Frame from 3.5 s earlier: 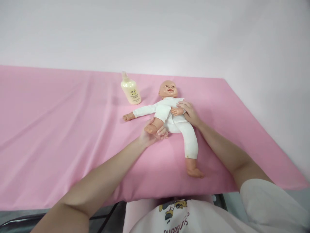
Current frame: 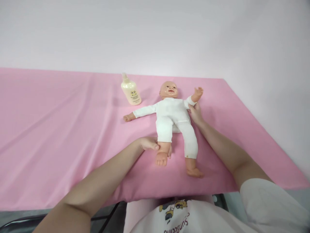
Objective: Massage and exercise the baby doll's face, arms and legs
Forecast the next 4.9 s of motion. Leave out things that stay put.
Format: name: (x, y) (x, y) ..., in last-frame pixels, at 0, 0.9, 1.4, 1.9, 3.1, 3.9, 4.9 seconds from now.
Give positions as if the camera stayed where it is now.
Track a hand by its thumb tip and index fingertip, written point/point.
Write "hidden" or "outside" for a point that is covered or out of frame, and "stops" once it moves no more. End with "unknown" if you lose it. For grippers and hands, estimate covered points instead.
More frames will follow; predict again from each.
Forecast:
right hand: (187, 103)/(189, 100) (194, 102)/(193, 100) (187, 103)/(189, 99) (181, 112)/(175, 108) (194, 101)/(192, 100) (193, 100)/(192, 99) (180, 111)/(176, 105)

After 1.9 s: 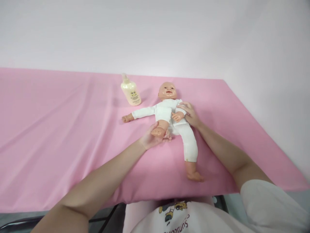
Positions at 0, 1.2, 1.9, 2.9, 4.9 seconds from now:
left hand: (158, 120)/(162, 135) (155, 162)/(164, 159) (149, 131)/(157, 147) (156, 121)/(159, 136) (155, 119)/(159, 138)
right hand: (181, 113)/(175, 108) (194, 102)/(192, 101) (193, 101)/(192, 100) (180, 112)/(176, 106) (189, 102)/(189, 99)

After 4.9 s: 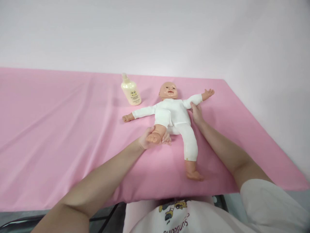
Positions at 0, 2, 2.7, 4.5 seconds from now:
left hand: (156, 119)/(159, 137) (160, 160)/(171, 159) (155, 124)/(164, 138) (156, 168)/(172, 156)

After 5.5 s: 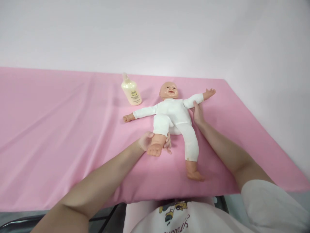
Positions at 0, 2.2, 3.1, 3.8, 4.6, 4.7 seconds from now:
right hand: (194, 101)/(193, 97) (200, 99)/(194, 99) (182, 112)/(178, 105) (185, 105)/(186, 101) (196, 102)/(194, 101) (196, 102)/(194, 101)

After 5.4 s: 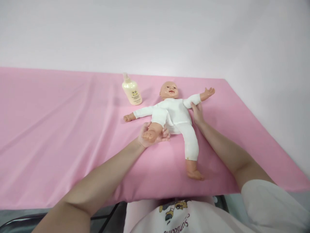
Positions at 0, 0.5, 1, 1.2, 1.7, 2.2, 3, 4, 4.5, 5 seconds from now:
left hand: (149, 122)/(159, 131) (149, 119)/(157, 129) (150, 122)/(160, 132) (151, 128)/(162, 138) unknown
right hand: (190, 102)/(191, 100) (180, 112)/(179, 105) (181, 109)/(182, 103) (187, 103)/(188, 101) (196, 100)/(193, 101) (198, 101)/(194, 100) (182, 109)/(182, 103) (189, 102)/(190, 101) (196, 101)/(192, 101) (194, 100)/(191, 100)

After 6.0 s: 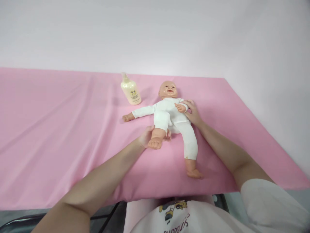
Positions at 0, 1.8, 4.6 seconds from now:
left hand: (152, 127)/(162, 137) (159, 141)/(170, 146) unknown

